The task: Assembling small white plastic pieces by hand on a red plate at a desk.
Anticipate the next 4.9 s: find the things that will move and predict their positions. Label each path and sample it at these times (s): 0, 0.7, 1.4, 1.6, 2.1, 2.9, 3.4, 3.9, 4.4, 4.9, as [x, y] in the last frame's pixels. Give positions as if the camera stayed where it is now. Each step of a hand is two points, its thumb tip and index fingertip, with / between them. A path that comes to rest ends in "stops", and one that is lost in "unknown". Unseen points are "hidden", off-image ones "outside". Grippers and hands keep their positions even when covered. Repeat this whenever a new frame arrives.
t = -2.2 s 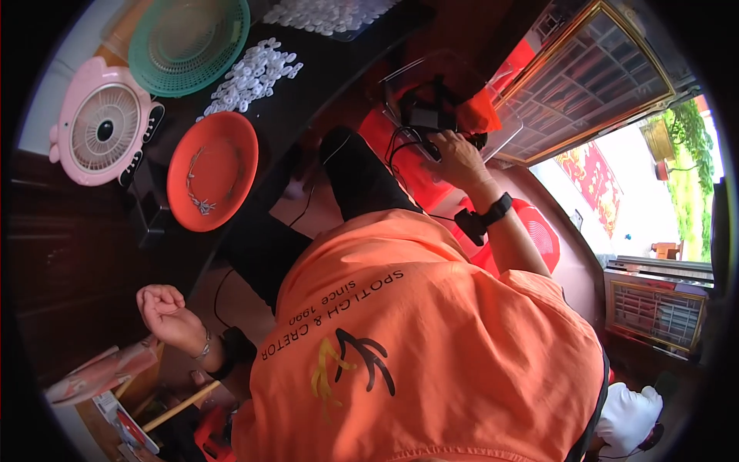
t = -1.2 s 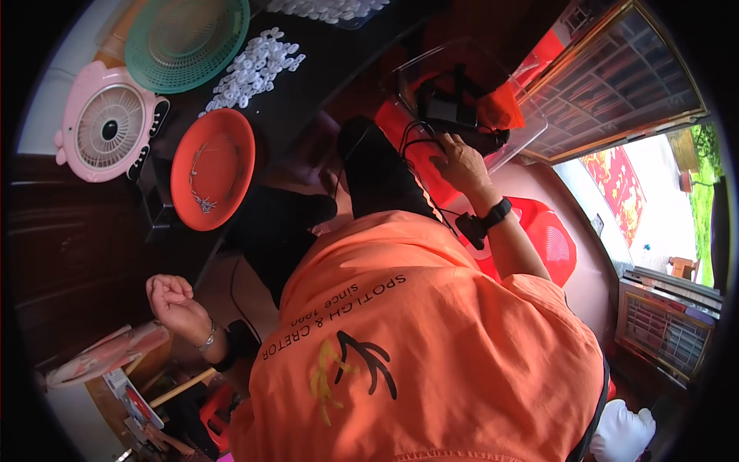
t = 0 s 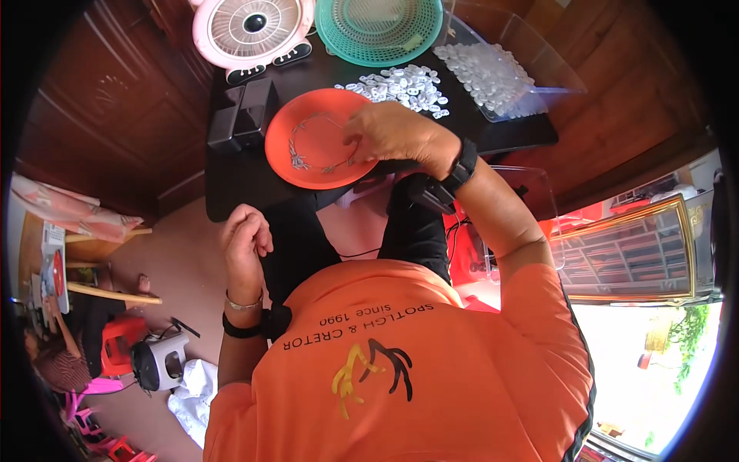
small white plastic piece: hidden [369, 73] [320, 142] [316, 151] [307, 171] [295, 201] [300, 198] [303, 199] [301, 191] [305, 183]
left hand: [251, 214]/[258, 229] [275, 192]/[281, 207] [291, 185]/[312, 201] [309, 184]/[333, 199] [310, 197]/[318, 202] [291, 201]/[296, 211] [295, 198]/[301, 207] [298, 199]/[304, 209] [296, 190]/[303, 200] [301, 181]/[307, 197]
right hand: [359, 153]/[354, 142] [369, 79]/[370, 77] [330, 139]/[328, 136] [326, 192]/[314, 182] [328, 198]/[317, 189] [314, 157]/[308, 155] [322, 155]/[319, 150] [331, 154]/[323, 150] [336, 138]/[328, 135] [308, 168]/[314, 174]

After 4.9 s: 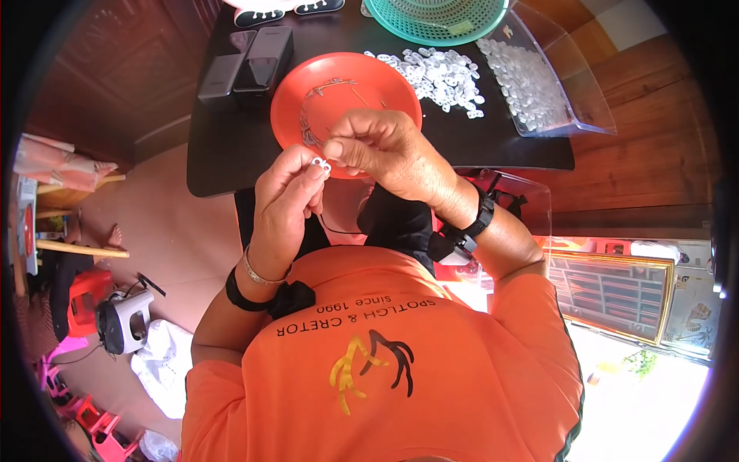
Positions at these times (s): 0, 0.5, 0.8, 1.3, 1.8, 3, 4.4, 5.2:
small white plastic piece: [321, 165] [326, 168] [328, 170] [325, 167] [322, 164] [341, 147] [339, 153] [332, 167]
small white plastic piece: hidden hidden hidden hidden hidden [372, 122] [342, 144] [333, 159]
thin metal pin: hidden [325, 160] [325, 165] [326, 161] [326, 157] [348, 140] hidden hidden
left hand: [317, 163]/[319, 182] [323, 165]/[320, 187] [326, 168]/[322, 190] [325, 166]/[326, 182] [316, 162]/[318, 179] [338, 145]/[339, 164] [329, 150]/[341, 159] [313, 151]/[332, 163]
right hand: [329, 148]/[332, 155] [332, 153]/[335, 161] [332, 161]/[337, 163] [334, 160]/[340, 160] [424, 100]/[416, 89] [384, 122]/[368, 112] [344, 171]/[334, 134] [323, 185]/[325, 146]

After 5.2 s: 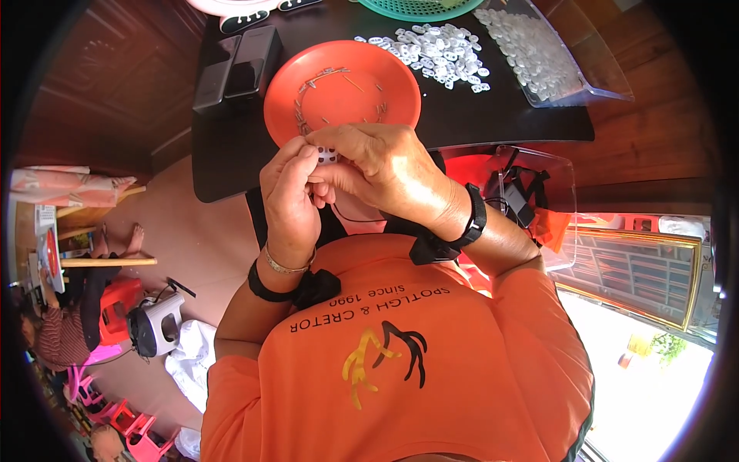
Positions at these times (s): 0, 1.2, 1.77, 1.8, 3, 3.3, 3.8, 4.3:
small white plastic piece: hidden hidden hidden hidden [283, 154] [292, 157] [296, 156] [323, 153]
left hand: [305, 146]/[327, 155] [303, 154]/[322, 155] [300, 158]/[319, 163] [302, 158]/[320, 163] [279, 155]/[291, 168] [286, 158]/[298, 169] [292, 158]/[304, 171] [318, 151]/[326, 169]
right hand: [319, 179]/[315, 140] [481, 33]/[480, 25] [433, 59]/[436, 57] [434, 57]/[437, 55] [338, 105]/[335, 101] [333, 115]/[337, 114] [326, 109]/[320, 102] [330, 136]/[333, 142]

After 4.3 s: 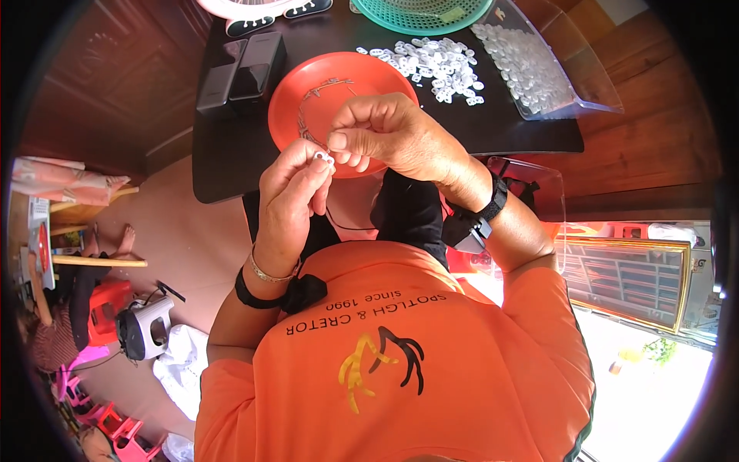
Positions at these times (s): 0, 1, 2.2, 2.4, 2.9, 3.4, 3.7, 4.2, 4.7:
small white plastic piece: [324, 158] hidden [321, 163] [325, 161] [311, 153] [316, 154] [313, 156] [305, 154] [320, 160]
thin metal pin: [328, 151] hidden [327, 156] [332, 153] hidden hidden hidden [307, 145] [323, 151]
left hand: [320, 156]/[326, 173] [327, 167]/[324, 188] [316, 161]/[319, 179] [321, 160]/[327, 176] [304, 153]/[323, 163] [306, 155]/[324, 160] [303, 156]/[318, 165] [296, 155]/[315, 159] [310, 158]/[320, 172]
right hand: [332, 142]/[335, 148] [337, 163]/[346, 163] [430, 68]/[436, 65] [416, 61]/[419, 62] [330, 133]/[328, 137] [328, 135]/[317, 139] [332, 148]/[318, 138] [343, 148]/[339, 142] [352, 137]/[346, 131]

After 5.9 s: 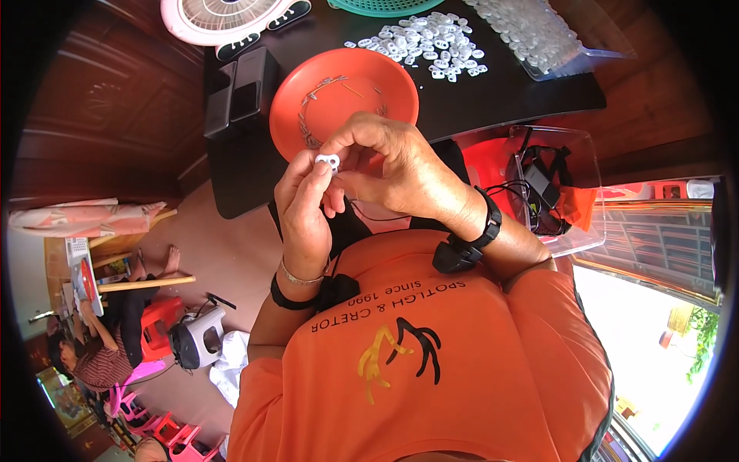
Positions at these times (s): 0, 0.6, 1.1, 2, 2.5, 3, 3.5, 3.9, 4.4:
small white plastic piece: [330, 167] [331, 172] [434, 76] outside hidden hidden hidden hidden hidden
small white plastic piece: [327, 159] [330, 165] [433, 70] outside hidden hidden hidden hidden hidden
small white plastic piece: hidden hidden hidden hidden hidden [412, 41] [376, 80] [352, 130] hidden
left hand: [318, 161]/[333, 170] [309, 162]/[325, 184] [315, 171]/[327, 196] [306, 172]/[329, 183] [310, 178]/[333, 189] [311, 178]/[333, 189] [323, 157]/[347, 160] [325, 149]/[351, 152] [286, 168]/[309, 167]
right hand: [339, 179]/[330, 156] [327, 187]/[324, 158] [330, 194]/[330, 172] outside [421, 43]/[417, 33] [409, 48]/[405, 40] [380, 91]/[372, 75] [364, 138]/[348, 120] [381, 100]/[370, 94]

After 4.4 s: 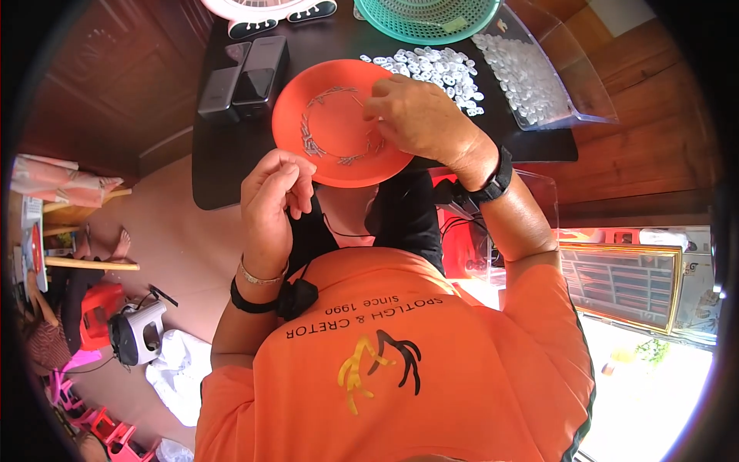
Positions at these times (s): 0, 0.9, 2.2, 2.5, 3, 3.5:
red plate: [343, 122] [343, 122] [334, 143] [335, 146] [336, 140] [343, 127]
left hand: [288, 166]/[310, 171] [293, 170]/[310, 174] [260, 185]/[276, 185] [260, 187]/[276, 185] [265, 180]/[282, 179] [279, 174]/[291, 170]
right hand: [386, 120]/[378, 111] [367, 141]/[363, 133] [385, 58]/[378, 52] [363, 62]/[360, 58] [402, 56]/[394, 47] [461, 106]/[458, 99]

